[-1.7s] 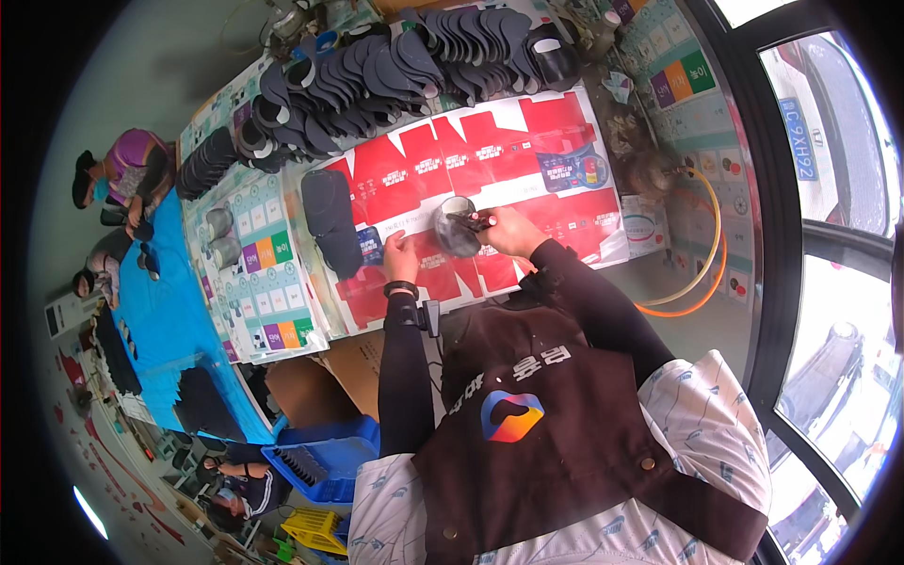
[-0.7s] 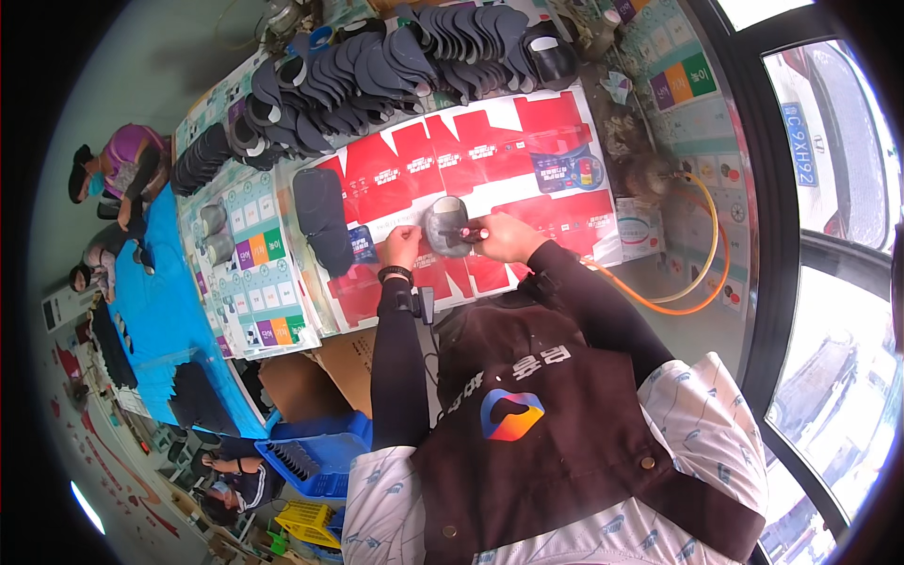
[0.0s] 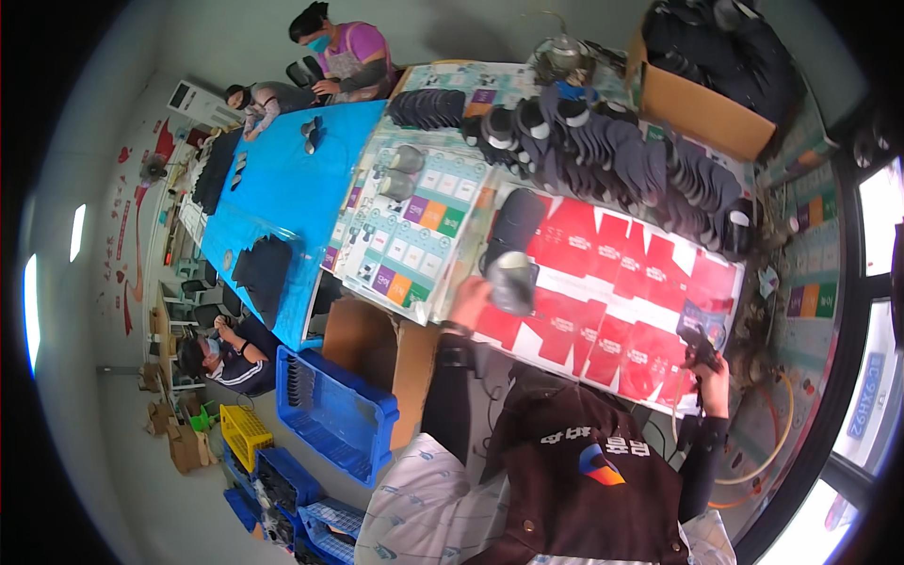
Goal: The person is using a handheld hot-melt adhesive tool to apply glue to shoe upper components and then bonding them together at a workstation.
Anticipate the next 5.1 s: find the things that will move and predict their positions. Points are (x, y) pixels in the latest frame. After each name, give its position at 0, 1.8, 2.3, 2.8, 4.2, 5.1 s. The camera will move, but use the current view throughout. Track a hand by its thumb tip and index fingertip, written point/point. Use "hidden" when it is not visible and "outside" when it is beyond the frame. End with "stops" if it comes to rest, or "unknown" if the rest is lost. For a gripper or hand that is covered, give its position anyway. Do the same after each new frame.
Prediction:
black glue spray gun with hoses: (699, 349) (690, 360) (699, 364) (707, 380) (678, 352) (685, 339)
dark shoe heel piece with white patch: (511, 282) hidden hidden hidden (423, 212) (423, 212)
left hand: (489, 283)/(492, 285) (586, 252)/(562, 220) (692, 299)/(686, 262) (708, 315)/(707, 287) (635, 324)/(624, 315) (631, 318)/(628, 307)
right hand: (699, 367)/(695, 353) (685, 392)/(688, 367) (695, 381)/(688, 375) (703, 391)/(691, 391) (677, 364)/(680, 351) (686, 353)/(686, 346)

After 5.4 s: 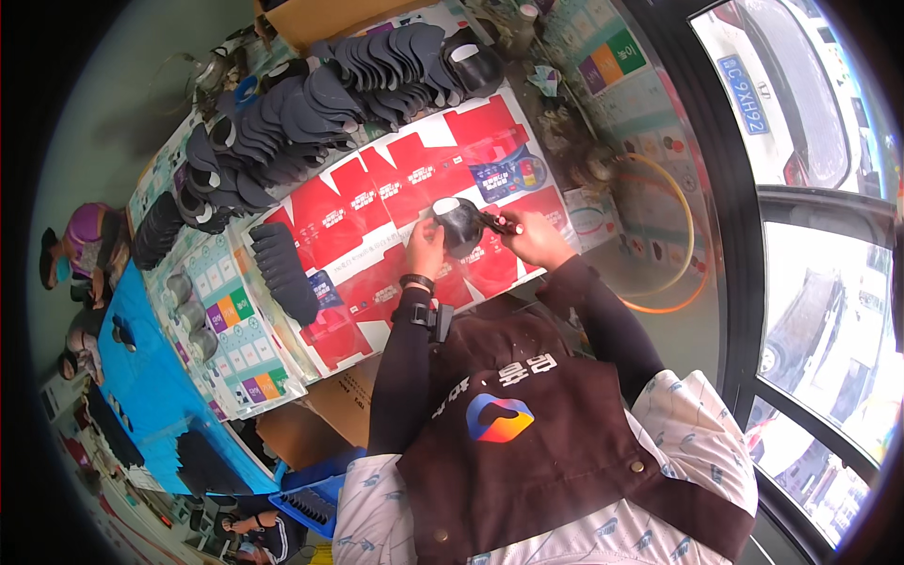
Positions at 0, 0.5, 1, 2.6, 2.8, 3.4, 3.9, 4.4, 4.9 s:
black glue spray gun with hoses: (499, 223) (497, 214) (490, 230) (505, 223) (500, 242) (481, 212) (469, 217) (471, 216) (474, 211)
left hand: (439, 228)/(431, 221) (438, 228)/(431, 221) (435, 228)/(428, 222) (449, 230)/(436, 221) (451, 229)/(434, 221) (425, 234)/(410, 228) (377, 259)/(371, 256) (382, 254)/(379, 251) (383, 257)/(381, 255)
right hand: (507, 232)/(502, 222) (512, 229)/(509, 218) (495, 230)/(492, 222) (518, 235)/(512, 224) (515, 249)/(509, 238) (487, 226)/(486, 213) (485, 228)/(476, 223) stops

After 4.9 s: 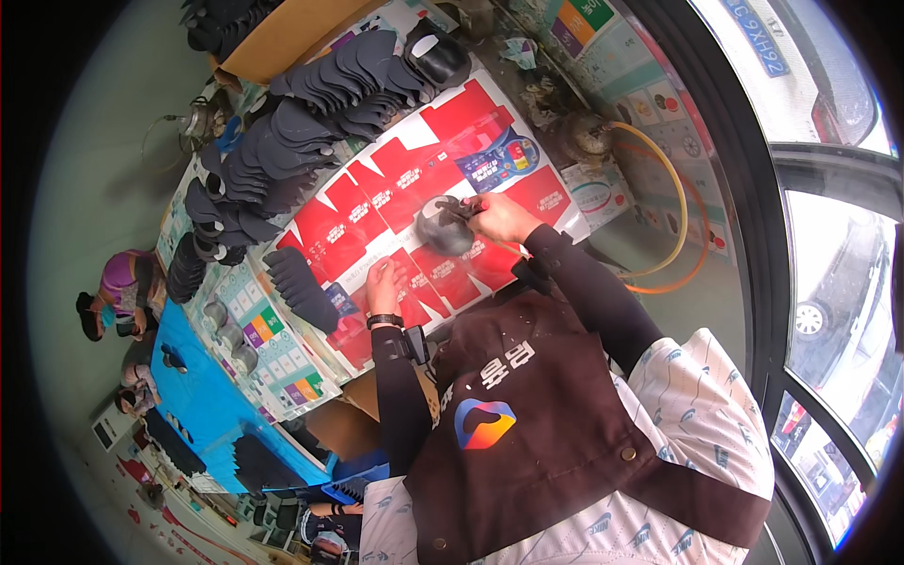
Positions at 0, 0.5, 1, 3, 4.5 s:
black glue spray gun with hoses: (460, 209) (458, 212) (466, 225) (435, 261) (409, 281)
dark shoe heel piece with white patch: (444, 227) (444, 227) (444, 227) (272, 362) (245, 402)
dark shoe heel piece with white patch: (318, 312) (318, 312) (318, 312) (318, 312) (386, 275)
left hand: (389, 261)/(389, 258) (389, 263)/(389, 260) (392, 254)/(393, 252) (292, 369)/(285, 366) (385, 283)/(381, 284)
right hand: (476, 226)/(471, 221) (471, 224)/(468, 221) (477, 231)/(471, 227) (447, 280)/(436, 264) (422, 293)/(415, 275)

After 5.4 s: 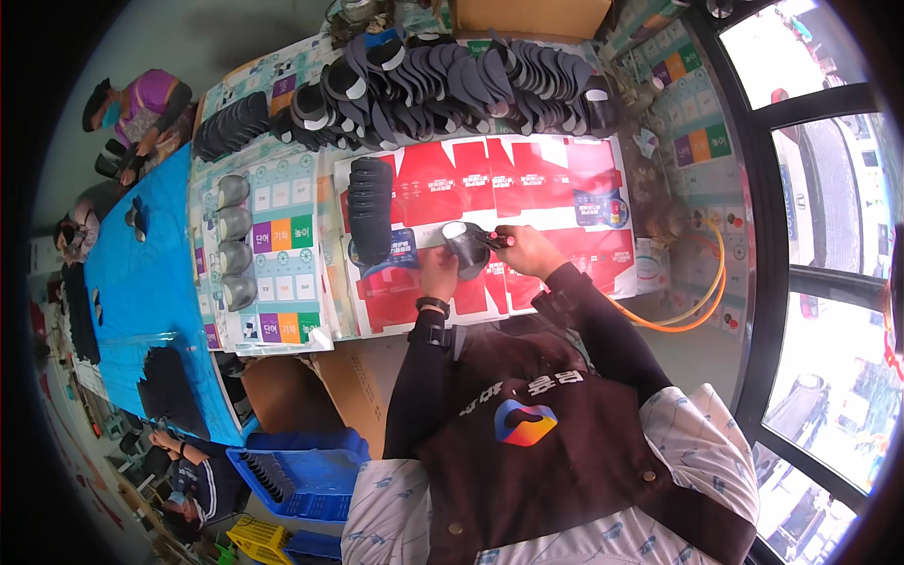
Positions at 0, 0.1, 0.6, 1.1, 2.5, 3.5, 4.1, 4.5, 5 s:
black glue spray gun with hoses: (493, 239) (489, 234) (492, 233) (503, 232) (499, 253) (504, 260) (508, 252) (511, 237) (511, 238)
right hand: (500, 244)/(499, 240) (497, 240)/(494, 234) (499, 238)/(498, 234) (514, 237)/(510, 232) (506, 262)/(504, 252) (511, 266)/(508, 263) (519, 252)/(518, 250) (520, 242)/(519, 240) (519, 243)/(520, 241)

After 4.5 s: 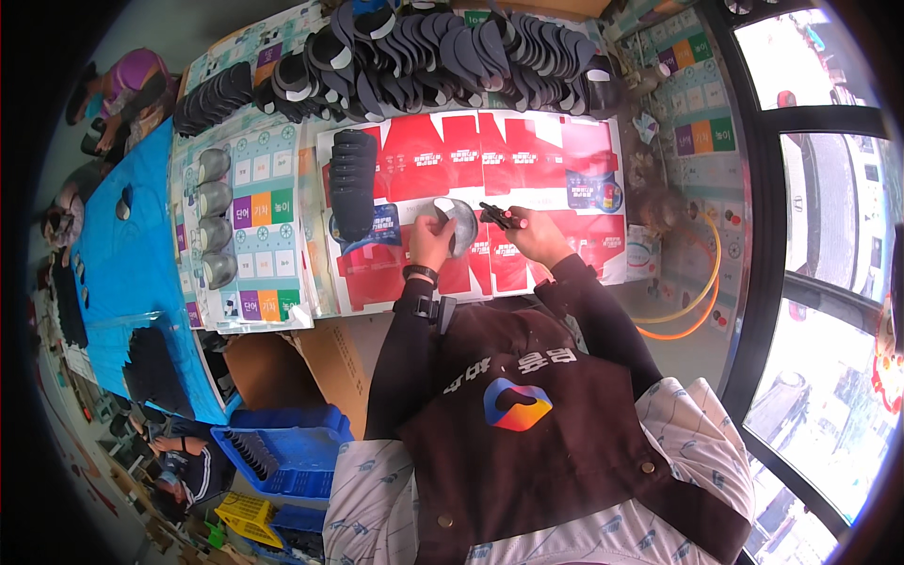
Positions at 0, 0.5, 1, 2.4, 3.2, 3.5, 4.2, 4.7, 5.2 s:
black glue spray gun with hoses: (500, 218) (500, 218) (479, 226) (460, 215) (459, 222) (460, 224) (462, 233) stops
dark shoe heel piece with white patch: (458, 225) (458, 225) (447, 228) (439, 229) stops
left hand: (455, 221)/(435, 223) (454, 220)/(435, 223) (425, 230)/(412, 226) (372, 251)/(371, 246) (374, 251)/(373, 248) (374, 251)/(373, 248) (384, 237)/(384, 235) (386, 237)/(387, 235) (395, 232)/(396, 233)
right hand: (509, 224)/(509, 221) (508, 225)/(509, 222) (483, 240)/(477, 228) (467, 230)/(466, 221) (466, 236)/(462, 226) (468, 236)/(464, 229) (468, 245)/(466, 234) (471, 240)/(466, 232) (476, 241)/(473, 230)

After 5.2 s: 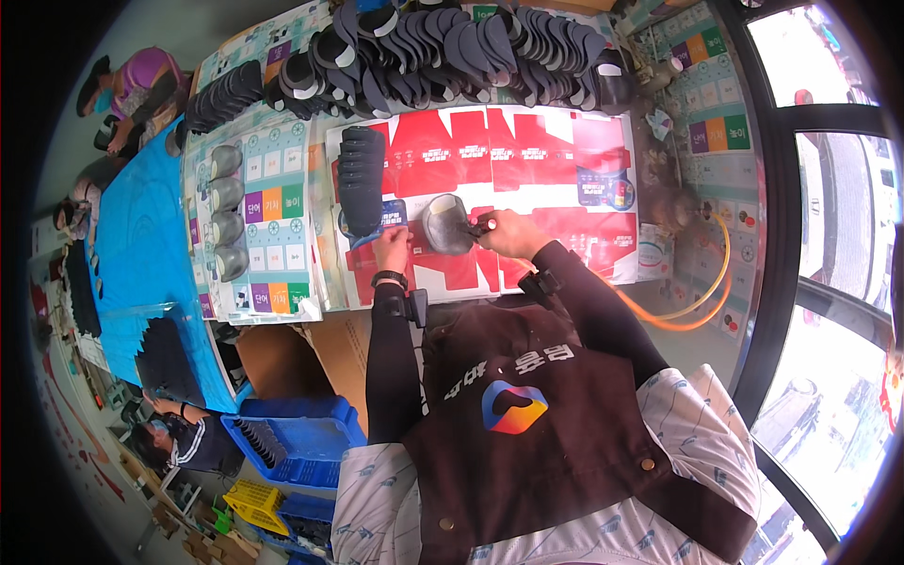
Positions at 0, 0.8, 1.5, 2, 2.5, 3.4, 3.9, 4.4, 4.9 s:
black glue spray gun with hoses: (476, 229) (506, 213) (551, 213) (516, 222) (545, 261) (511, 214) (493, 206) stops
dark shoe heel piece with white patch: (446, 225) (454, 222) (239, 312) (233, 296) stops
dark shoe heel piece with white patch: (362, 216) (362, 216) (362, 216) (362, 216) (361, 205) (464, 212) stops
left hand: (405, 226)/(407, 227) (431, 220)/(427, 227) (242, 329)/(238, 329) (238, 314)/(239, 316) (379, 215)/(328, 200) (457, 213)/(443, 206) (450, 210)/(442, 204) stops
right hand: (484, 238)/(483, 227) (513, 232)/(509, 219) (560, 233)/(549, 222) (521, 245)/(512, 230) (546, 284)/(541, 256) (520, 226)/(520, 219) (503, 214)/(502, 211) (506, 210)/(504, 208) (508, 217)/(507, 213)

